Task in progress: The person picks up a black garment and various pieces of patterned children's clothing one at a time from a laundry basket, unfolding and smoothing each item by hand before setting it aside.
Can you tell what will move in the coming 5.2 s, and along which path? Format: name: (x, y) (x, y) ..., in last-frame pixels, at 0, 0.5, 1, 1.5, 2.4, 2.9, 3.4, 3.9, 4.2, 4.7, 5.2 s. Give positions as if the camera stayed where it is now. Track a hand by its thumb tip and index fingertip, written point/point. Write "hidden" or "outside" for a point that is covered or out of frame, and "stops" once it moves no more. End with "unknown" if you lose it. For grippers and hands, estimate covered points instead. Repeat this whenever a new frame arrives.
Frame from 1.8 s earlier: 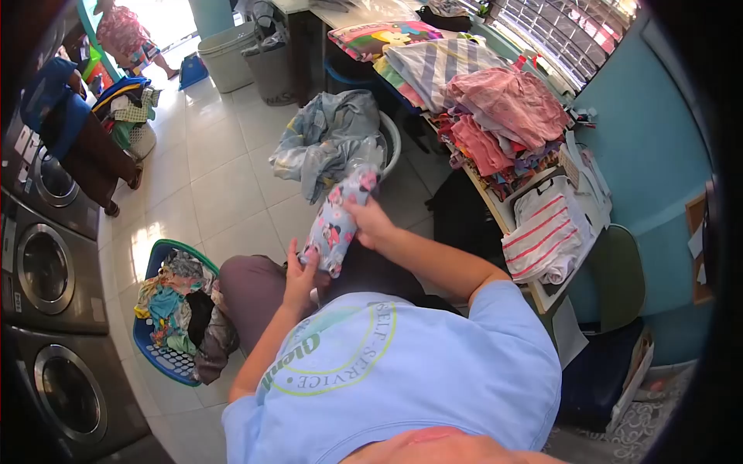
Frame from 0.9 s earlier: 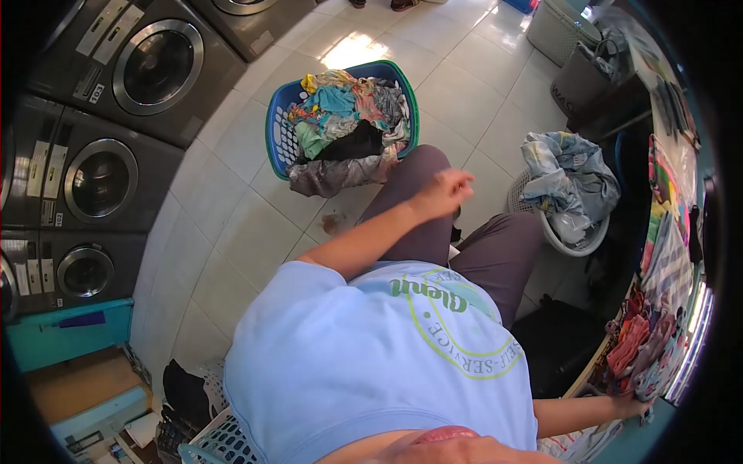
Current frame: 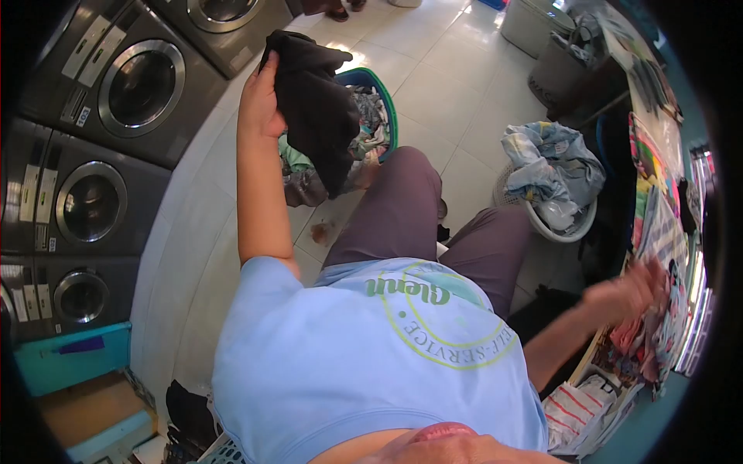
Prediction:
black garment: (313, 107) (458, 211) (464, 221) (462, 224) (483, 245) (472, 223) (529, 218) (504, 151) (453, 184) (472, 212) (462, 224)
left hand: (272, 53)/(296, 49) (464, 249)/(449, 140) (372, 170)/(380, 143) (324, 135)/(297, 74) (476, 275)/(475, 275) (395, 116)/(415, 115) (510, 326)/(505, 319) (485, 143)/(481, 118) (456, 141)/(467, 135) (349, 79)/(375, 68) (390, 122)/(414, 126)
right hand: (639, 269)/(651, 259) (467, 223)/(468, 179) (535, 231)/(546, 198) (553, 231)/(545, 209) (518, 234)/(493, 238) (549, 235)/(557, 234) (538, 134)/(534, 118) (546, 124)/(541, 110) (533, 150)/(528, 138) (561, 165)/(555, 153) (522, 214)/(504, 210)

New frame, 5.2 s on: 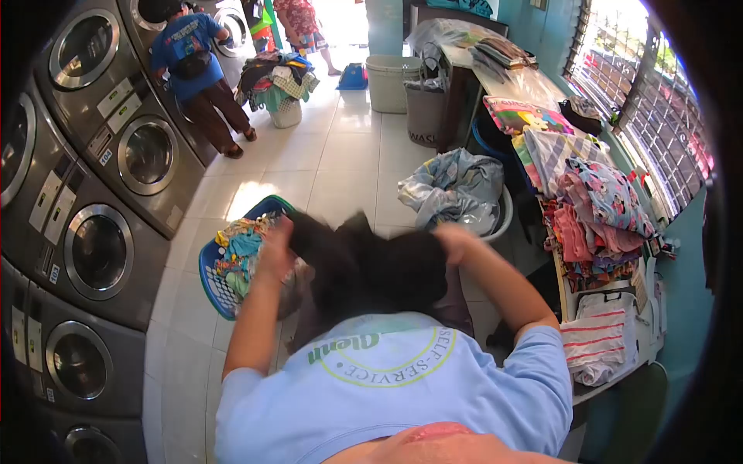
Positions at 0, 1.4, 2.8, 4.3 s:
black garment: (369, 267) (371, 243) (385, 285) (350, 279)
left hand: (285, 222)/(302, 218) (250, 265)/(245, 256) (332, 272)/(331, 265) (369, 233)/(375, 221)
right hand: (417, 235)/(403, 242) (490, 232)/(483, 230) (453, 272)/(453, 270) (382, 240)/(364, 212)

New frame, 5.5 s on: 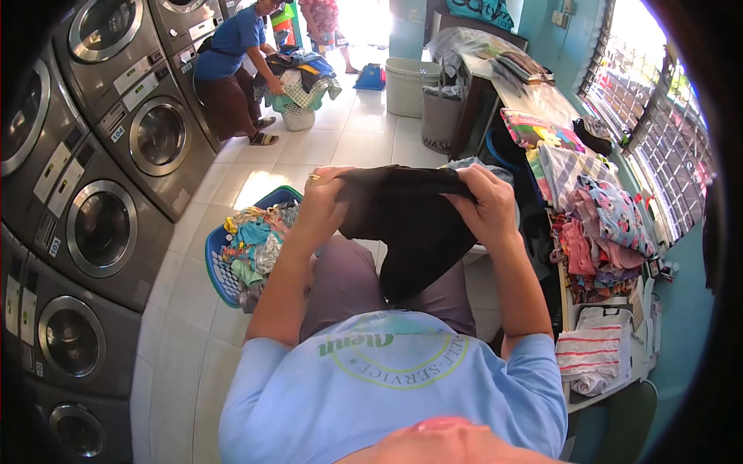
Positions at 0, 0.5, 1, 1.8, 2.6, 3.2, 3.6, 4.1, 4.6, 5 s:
black garment: (409, 220) (423, 288) (421, 268) (438, 198) (439, 287) (622, 195) (625, 220) (631, 225) (620, 215) (620, 215)
left hand: (347, 197)/(355, 179) (335, 277)/(340, 254) (382, 247)/(375, 237) (405, 195)/(400, 213) (400, 279)/(404, 286) (397, 269)/(402, 275) (398, 271)/(403, 276) (403, 277)/(404, 280) (288, 257)/(280, 255) (281, 230)/(288, 231)
right hand: (445, 194)/(455, 178) (490, 313)/(468, 292) (386, 267)/(383, 224) (487, 185)/(475, 189) (449, 242)/(443, 243) (644, 204)/(638, 197) (641, 244)/(634, 230) (645, 260)/(642, 250) (636, 254)/(647, 274) (465, 194)/(483, 173)

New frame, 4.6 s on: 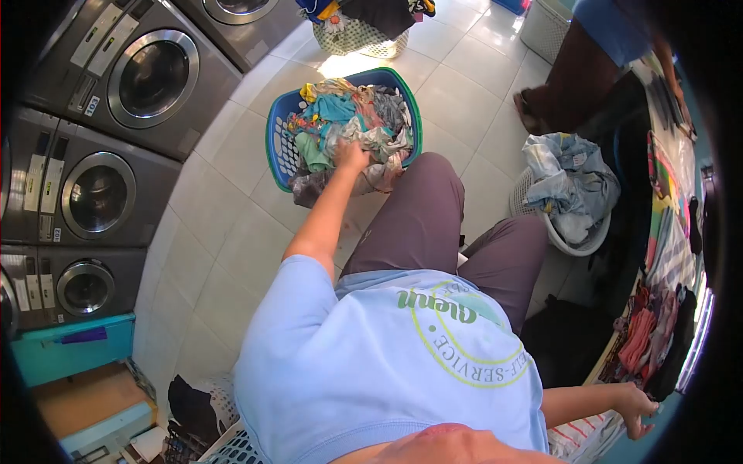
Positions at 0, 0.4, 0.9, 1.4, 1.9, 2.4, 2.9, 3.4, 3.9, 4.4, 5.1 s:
mint green cartoon-print shorts with teal trim: (352, 142) (377, 140) (434, 216) (480, 281) (491, 309) (550, 279) (585, 277) (553, 288) (524, 261) (550, 263) (495, 276)
left hand: (368, 153)/(359, 146) (372, 123)/(381, 126) (387, 165)/(431, 163) (475, 264)/(497, 241) (447, 366)/(493, 314) (538, 317)/(550, 285) (513, 350)/(510, 339) (549, 276)/(559, 281) (500, 249)/(512, 214) (498, 258)/(500, 253) (472, 205)/(488, 212)
right hand: (658, 401)/(647, 423) (627, 252)/(653, 246) (491, 232)/(492, 205) (489, 270)/(498, 259) (509, 261)/(491, 282) (560, 241)/(529, 213) (570, 225)/(603, 207) (537, 236)/(533, 209) (512, 283)/(511, 253) (579, 293)/(563, 245) (513, 277)/(501, 238)

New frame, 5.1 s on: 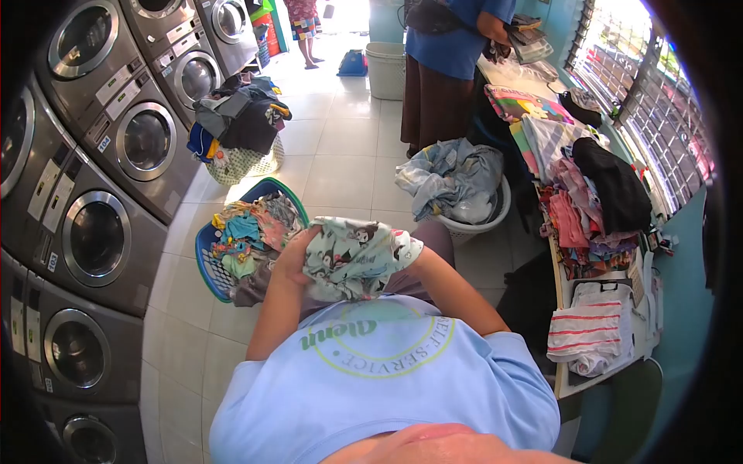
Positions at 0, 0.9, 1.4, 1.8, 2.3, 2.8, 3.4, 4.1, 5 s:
mint green cartoon-print shorts with teal trim: (358, 258) (361, 254) (383, 239) (332, 236) (324, 238) (348, 249) (366, 223) (345, 164) (329, 205)
left hand: (316, 224)/(335, 225) (324, 228)/(325, 227) (344, 250)/(360, 252) (323, 220)/(299, 175) (275, 195)/(295, 188) (317, 235)/(340, 224) (280, 219)/(326, 197) (301, 155)/(297, 145) (272, 164)/(269, 157)
right hand: (361, 246)/(341, 230) (360, 251)/(345, 240) (412, 195)/(380, 194) (407, 201)/(372, 198) (408, 204)/(406, 206) (385, 213)/(361, 223) (455, 171)/(457, 171) (398, 99)/(395, 101) (378, 151)/(381, 150)

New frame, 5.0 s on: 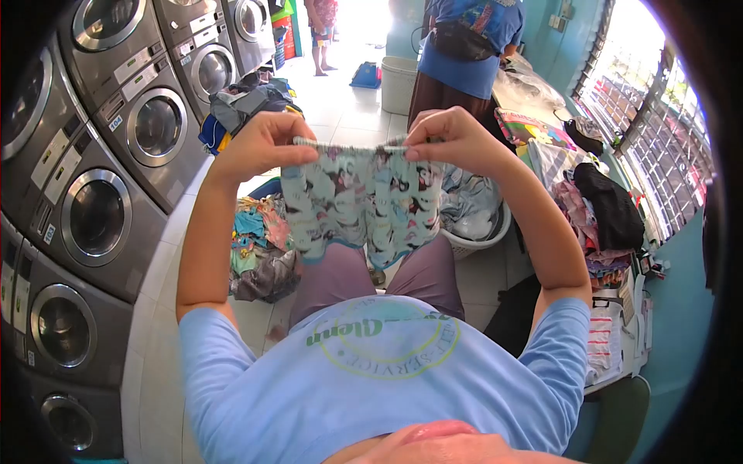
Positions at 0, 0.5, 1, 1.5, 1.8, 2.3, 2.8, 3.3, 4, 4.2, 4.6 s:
mint green cartoon-print shorts with teal trim: (362, 200) (385, 221) (409, 193) (443, 191) (422, 188) (444, 209) (434, 280) (431, 268) (450, 224) (565, 125) (625, 212)
left hand: (313, 155)/(310, 149) (400, 177)/(399, 157) (401, 155)/(412, 150) (440, 170)/(441, 136) (438, 163)/(436, 152) (427, 211)/(428, 194) (435, 315)/(441, 314) (440, 261)/(444, 253) (388, 273)/(387, 264) (388, 272)/(388, 263) (388, 283)/(388, 274)
right hand: (411, 156)/(412, 155) (410, 157)/(395, 157) (434, 180)/(434, 167) (448, 168)/(446, 138) (434, 216)/(435, 203) (477, 218)/(468, 207) (457, 270)/(458, 269) (448, 256)/(438, 273) (458, 208)/(467, 205) (600, 134)/(592, 140) (633, 225)/(624, 234)

